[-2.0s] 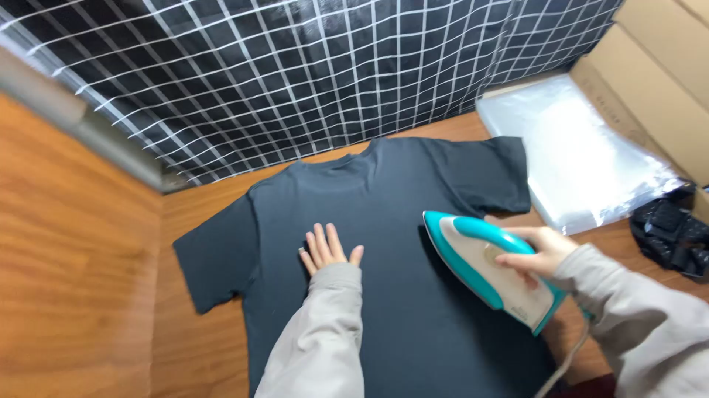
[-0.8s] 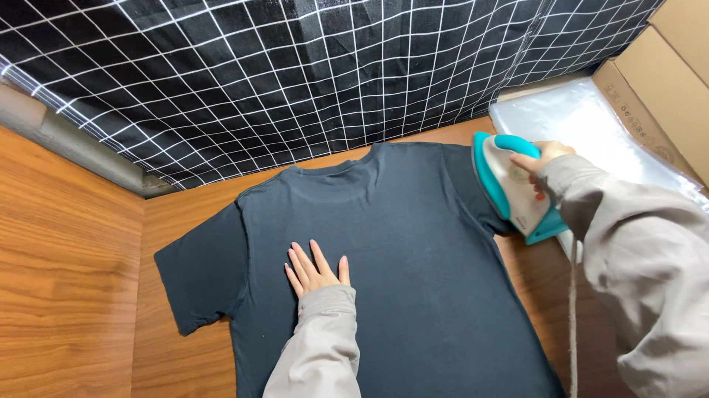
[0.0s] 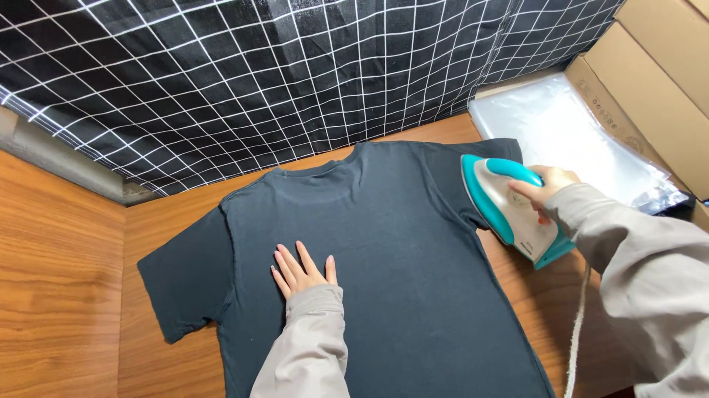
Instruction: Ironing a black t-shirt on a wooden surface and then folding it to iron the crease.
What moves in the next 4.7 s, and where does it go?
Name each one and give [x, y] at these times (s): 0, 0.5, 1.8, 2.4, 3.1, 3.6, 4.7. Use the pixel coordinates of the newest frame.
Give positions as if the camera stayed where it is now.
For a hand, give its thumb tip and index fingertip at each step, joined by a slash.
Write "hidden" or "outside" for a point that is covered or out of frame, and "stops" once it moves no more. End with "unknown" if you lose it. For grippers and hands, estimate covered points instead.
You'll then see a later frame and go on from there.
teal and white iron: [513, 209] [488, 211] [422, 211] [463, 283] [445, 227] [492, 309] [458, 299]
right hand: [510, 181]/[518, 188] [488, 191]/[493, 180] [426, 189]/[428, 160] [465, 274]/[463, 236] [448, 204]/[444, 173] [498, 300]/[494, 260] [469, 288]/[464, 251]

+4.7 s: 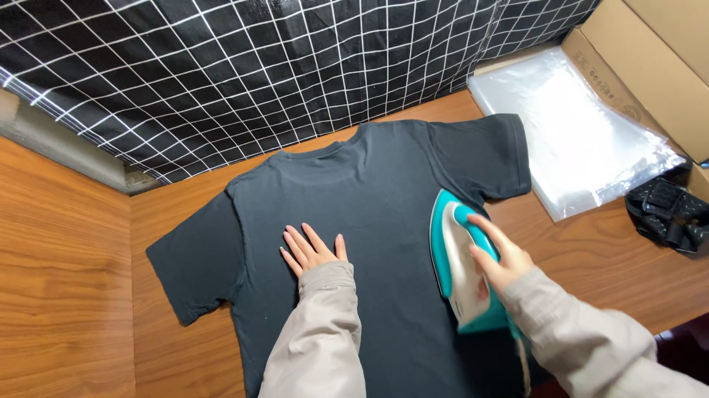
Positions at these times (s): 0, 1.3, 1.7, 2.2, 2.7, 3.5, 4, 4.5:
teal and white iron: [468, 263] [423, 214] [411, 177] [391, 231] [406, 181] [407, 177] [450, 255] [484, 294]
right hand: [478, 251]/[471, 217] [423, 199]/[413, 166] [412, 150]/[425, 131] [389, 224]/[378, 192] [403, 156]/[409, 131] [402, 150]/[415, 126] [454, 249]/[458, 206] [473, 289]/[490, 240]

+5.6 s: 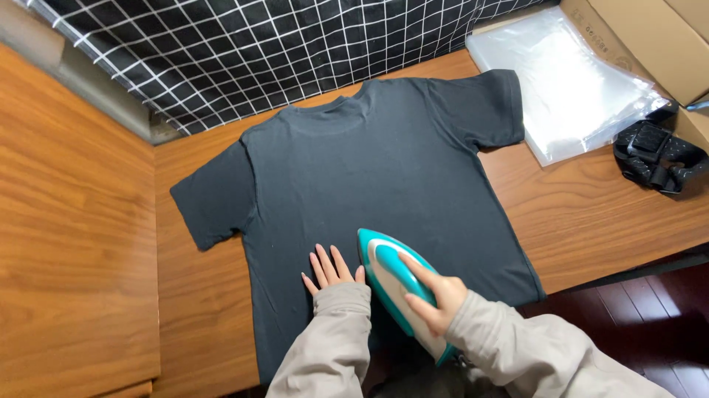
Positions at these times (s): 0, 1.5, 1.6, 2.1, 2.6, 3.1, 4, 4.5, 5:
teal and white iron: [405, 293] [408, 326] [427, 314] [436, 325] [452, 258] [406, 325] [399, 326] [476, 265] [380, 287]
left hand: [361, 267]/[330, 246] [347, 283]/[321, 259] [346, 285]/[321, 260] [346, 283]/[325, 260] [345, 283]/[325, 260] [343, 282]/[324, 260] [344, 282]/[326, 260] [344, 283]/[326, 261] [311, 276]/[287, 255]
right hand: [410, 297]/[400, 252] [411, 327]/[409, 283] [426, 311]/[434, 265] [453, 321]/[439, 277] [454, 241]/[466, 204] [411, 320]/[412, 271] [405, 330]/[405, 279] [487, 241]/[502, 214] [381, 272]/[388, 233]

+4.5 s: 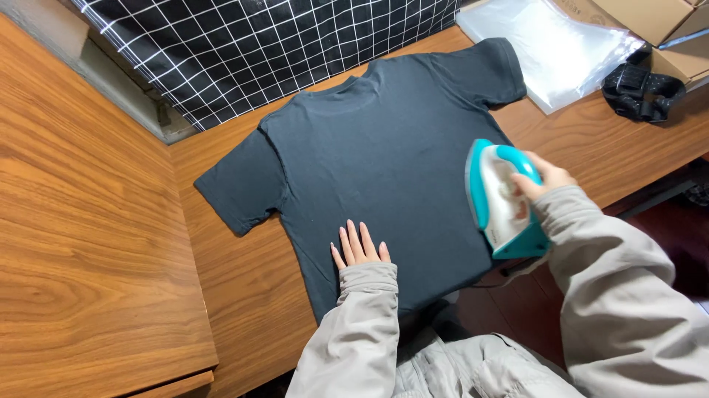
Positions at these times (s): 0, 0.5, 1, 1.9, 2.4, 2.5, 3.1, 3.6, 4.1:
teal and white iron: [505, 201] [425, 231] [356, 191] [493, 175] [393, 223] [372, 220] [452, 155] [492, 178] [480, 200]
left hand: [381, 243]/[362, 223] [346, 244]/[319, 227] [315, 269]/[304, 247] [307, 269]/[301, 248] stops
right hand: [513, 176]/[521, 151] [424, 215]/[424, 180] [351, 167]/[354, 143] [501, 148]/[509, 126] [390, 214]/[383, 179] [368, 209]/[358, 176] [455, 129]/[455, 111] [500, 156]/[499, 133] [484, 179]/[490, 155]

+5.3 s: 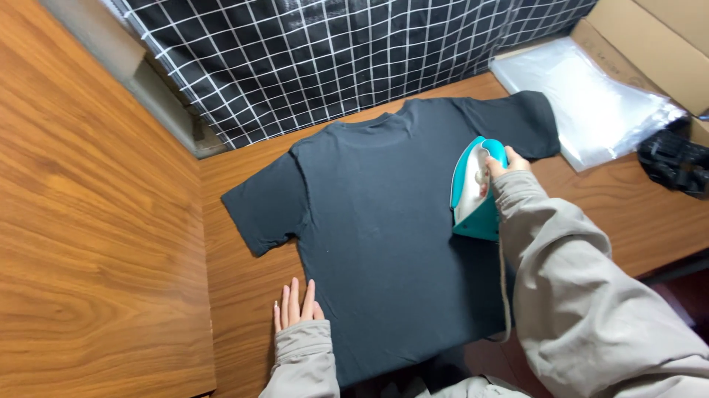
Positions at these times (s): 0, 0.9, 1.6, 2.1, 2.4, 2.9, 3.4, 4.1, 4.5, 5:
teal and white iron: [479, 190] [501, 200] [516, 231] [450, 339] [546, 313] [519, 317] [454, 325] [546, 268] [544, 268] [532, 270]
right hand: [488, 158]/[508, 146] [511, 175]/[522, 155] [525, 205]/[536, 183] [462, 338]/[451, 295] [557, 302]/[563, 271] [524, 298]/[534, 270] [460, 321]/[454, 280] [553, 246]/[572, 231] [546, 243]/[560, 232] [540, 255]/[546, 235]

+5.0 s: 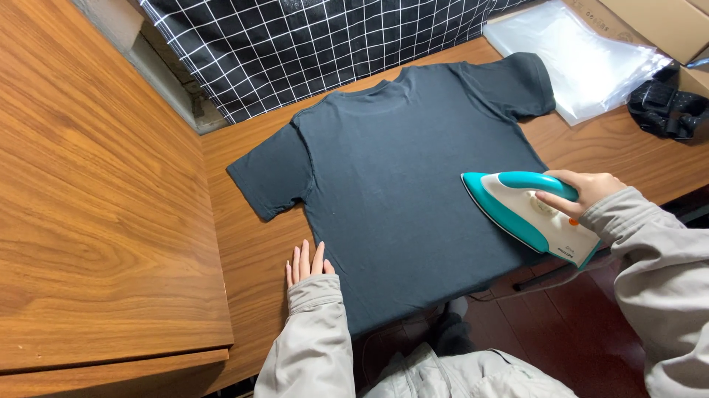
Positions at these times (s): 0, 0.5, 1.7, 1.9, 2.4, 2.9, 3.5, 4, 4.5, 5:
teal and white iron: [532, 214] [530, 206] [524, 185] [521, 183] [519, 178] [519, 175] [458, 255] [561, 235] [438, 257] [435, 216]
left hand: [322, 260]/[322, 244] [323, 260]/[322, 243] [322, 260]/[322, 243] [322, 259]/[321, 242] [320, 259]/[322, 242] [321, 259]/[324, 243] [321, 261]/[322, 243] [320, 262]/[322, 244] [324, 261]/[324, 243] [334, 270]/[328, 246]
right hand: [540, 198]/[544, 180] [536, 180]/[552, 171] [532, 149]/[556, 151] [528, 150]/[550, 145] [527, 144]/[552, 146] [523, 140]/[537, 136] [465, 247]/[458, 223] [575, 210]/[581, 193] [445, 254]/[436, 219] [433, 201]/[433, 177]

